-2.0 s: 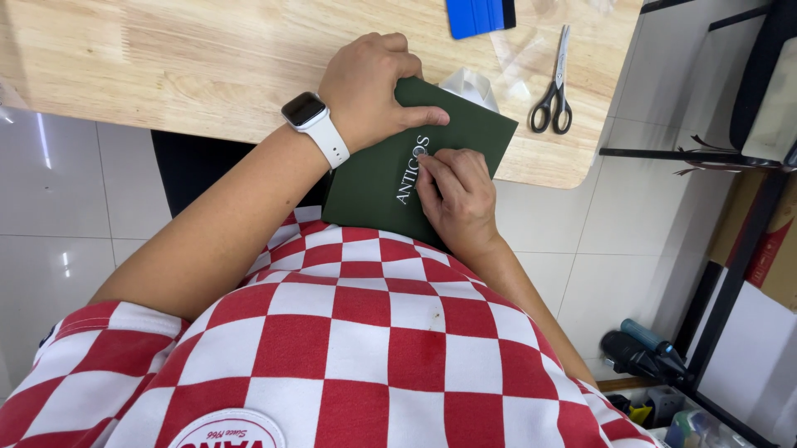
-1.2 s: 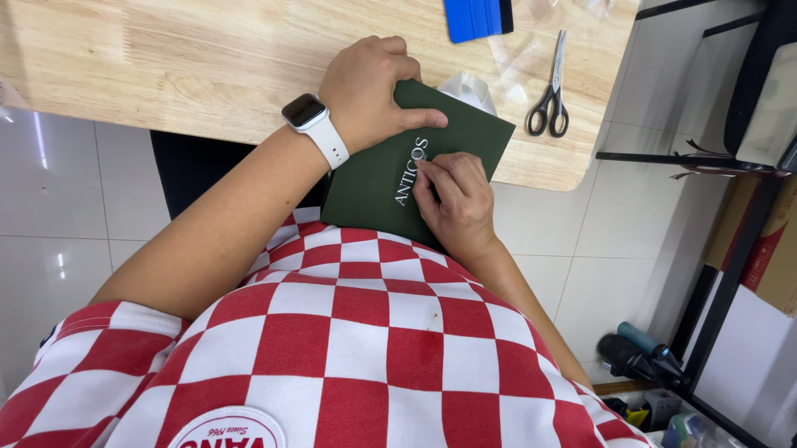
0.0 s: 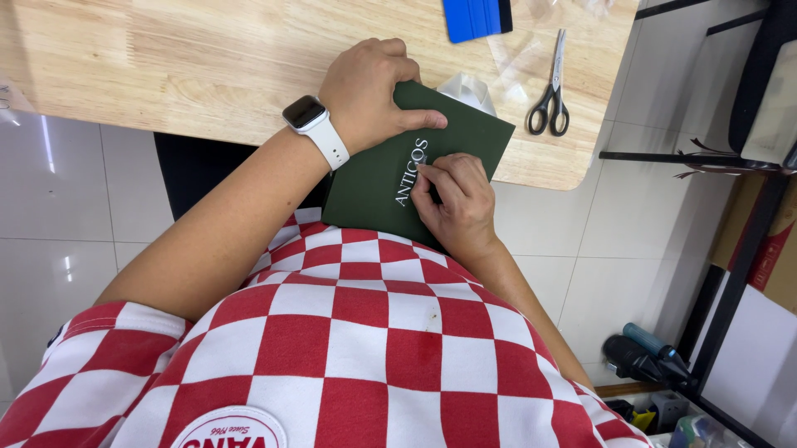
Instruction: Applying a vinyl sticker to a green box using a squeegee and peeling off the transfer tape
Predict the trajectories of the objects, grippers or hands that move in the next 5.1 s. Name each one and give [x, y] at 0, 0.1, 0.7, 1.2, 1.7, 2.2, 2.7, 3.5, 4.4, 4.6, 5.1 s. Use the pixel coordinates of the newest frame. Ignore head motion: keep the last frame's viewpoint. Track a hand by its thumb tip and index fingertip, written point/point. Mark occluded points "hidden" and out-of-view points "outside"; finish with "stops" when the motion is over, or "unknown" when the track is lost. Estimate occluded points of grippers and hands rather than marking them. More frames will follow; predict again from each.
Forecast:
left hand: [448, 125]/[411, 92] [448, 126]/[410, 91] [448, 127]/[410, 93] [428, 162]/[407, 90] [427, 141]/[407, 89] [430, 93]/[400, 92] stops
right hand: [422, 168]/[422, 169] [422, 168]/[422, 170] [426, 170]/[424, 172] [427, 173]/[425, 169] [426, 173]/[424, 169] [425, 171]/[426, 169] [425, 171]/[427, 172] [425, 174]/[428, 177] [428, 177]/[431, 182] stops

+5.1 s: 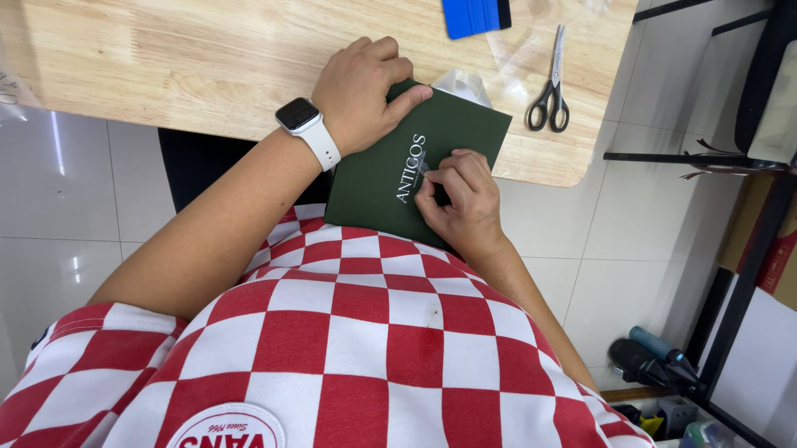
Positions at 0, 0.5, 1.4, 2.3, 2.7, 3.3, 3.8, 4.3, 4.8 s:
left hand: [431, 90]/[402, 90] [430, 89]/[401, 88] [430, 90]/[402, 87] [431, 91]/[404, 87] [431, 92]/[404, 89] [431, 91]/[403, 89] [431, 91]/[403, 89] [431, 91]/[402, 89] [416, 156]/[414, 88]
right hand: [430, 174]/[431, 179] [420, 173]/[432, 171] [424, 159]/[416, 157] [435, 165]/[417, 160] [437, 166]/[418, 162] [439, 167]/[419, 161] [443, 168]/[421, 163] [442, 169]/[421, 165] [436, 169]/[421, 167]

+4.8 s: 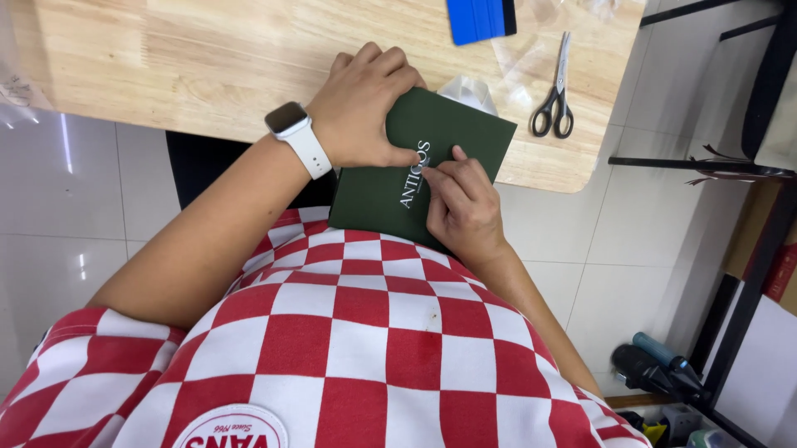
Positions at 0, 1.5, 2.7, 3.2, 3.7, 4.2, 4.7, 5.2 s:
left hand: [420, 160]/[419, 92] [425, 100]/[407, 90] [425, 101]/[410, 90] [425, 101]/[410, 90] [425, 103]/[411, 90] [425, 104]/[411, 89] [420, 112]/[400, 85] [430, 177]/[420, 155]
right hand: [440, 173]/[424, 171] [439, 168]/[423, 169] [448, 173]/[425, 173] [447, 175]/[426, 174] [446, 175]/[430, 175] [440, 179]/[430, 178] [442, 173]/[437, 153] [463, 163]/[460, 141]

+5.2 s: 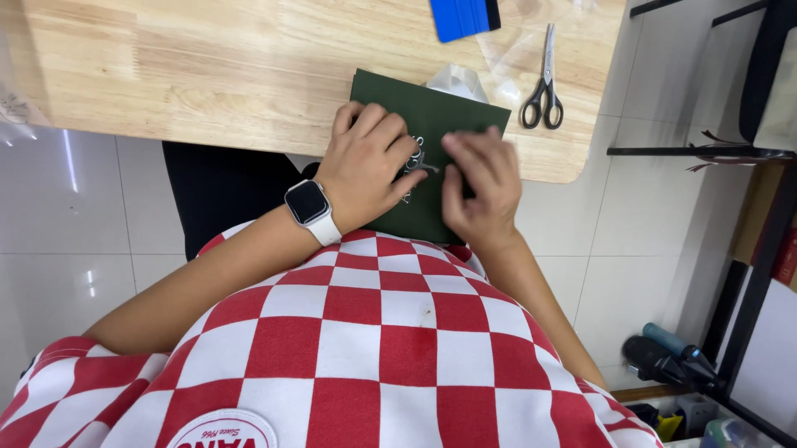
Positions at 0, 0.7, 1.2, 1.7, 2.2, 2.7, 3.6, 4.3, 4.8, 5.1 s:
green box with white ANTIGOS lettering: [413, 157] [397, 142] [395, 143] [394, 144] [395, 144] [400, 143] [394, 142] stops
small clear transfer tape strip: [425, 165] [392, 147] hidden hidden hidden [397, 153] [385, 153] stops
left hand: [421, 174]/[411, 153] [391, 152]/[390, 140] [393, 143]/[388, 143] [396, 145]/[387, 141] [397, 146]/[392, 143] [387, 154]/[391, 163] [383, 134]/[392, 94] [384, 134]/[393, 94] [383, 132]/[392, 95] [379, 129]/[393, 95]
right hand: [453, 158]/[447, 136] [462, 120]/[463, 101] [461, 120]/[460, 108] [460, 120]/[456, 111] [462, 121]/[455, 113] [459, 123]/[456, 108] [395, 147]/[387, 153] [397, 145]/[388, 154] [393, 157]/[396, 157] [367, 166]/[374, 131]

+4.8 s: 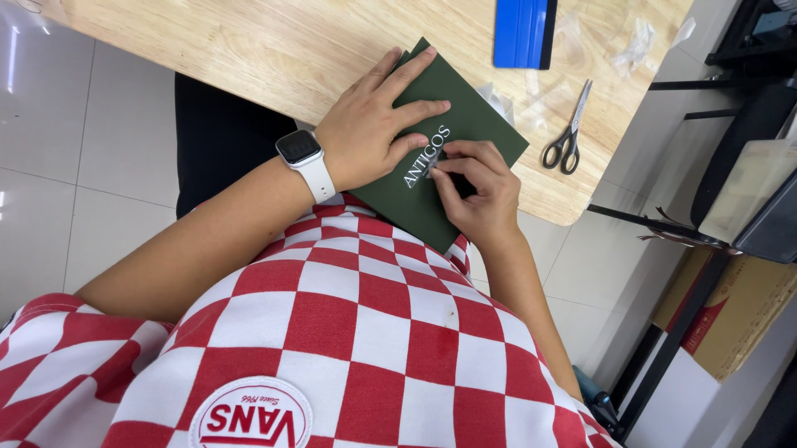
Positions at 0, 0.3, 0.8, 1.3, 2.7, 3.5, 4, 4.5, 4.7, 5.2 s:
green box with white ANTIGOS lettering: [433, 149] [433, 149] [432, 150] [436, 146] [435, 146] [436, 119] stops
small clear transfer tape strip: [435, 159] [432, 160] [430, 159] [428, 158] [432, 159] [426, 124] stops
left hand: [426, 138]/[446, 105] [425, 134]/[447, 106] [413, 119]/[442, 87] [419, 118]/[446, 79] [420, 117]/[447, 78] [438, 72]/[426, 14] [445, 79]/[422, 23] stops
right hand: [434, 165]/[437, 165] [409, 167]/[426, 135] [430, 153]/[421, 150] [445, 151]/[427, 157] [449, 151]/[433, 158] [433, 120]/[425, 117] [438, 121]/[427, 122] [437, 124]/[427, 127] stops

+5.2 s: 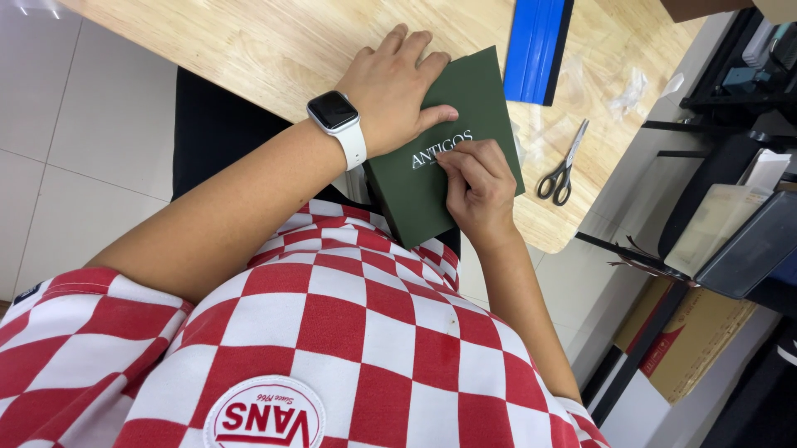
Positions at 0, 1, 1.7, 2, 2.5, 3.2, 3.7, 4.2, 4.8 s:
left hand: [457, 113]/[440, 56] [455, 110]/[437, 62] [459, 111]/[439, 60] [459, 112]/[437, 60] [459, 112]/[436, 61] [456, 111]/[436, 66] [443, 141]/[444, 61] [455, 139]/[431, 66] [456, 136]/[429, 67]
right hand: [452, 153]/[441, 158] [434, 155]/[448, 129] [441, 153]/[435, 153] [445, 154]/[434, 154] [447, 155]/[434, 157] [447, 175]/[450, 173] [455, 158]/[452, 152] [457, 160]/[452, 159] [457, 161]/[453, 158]

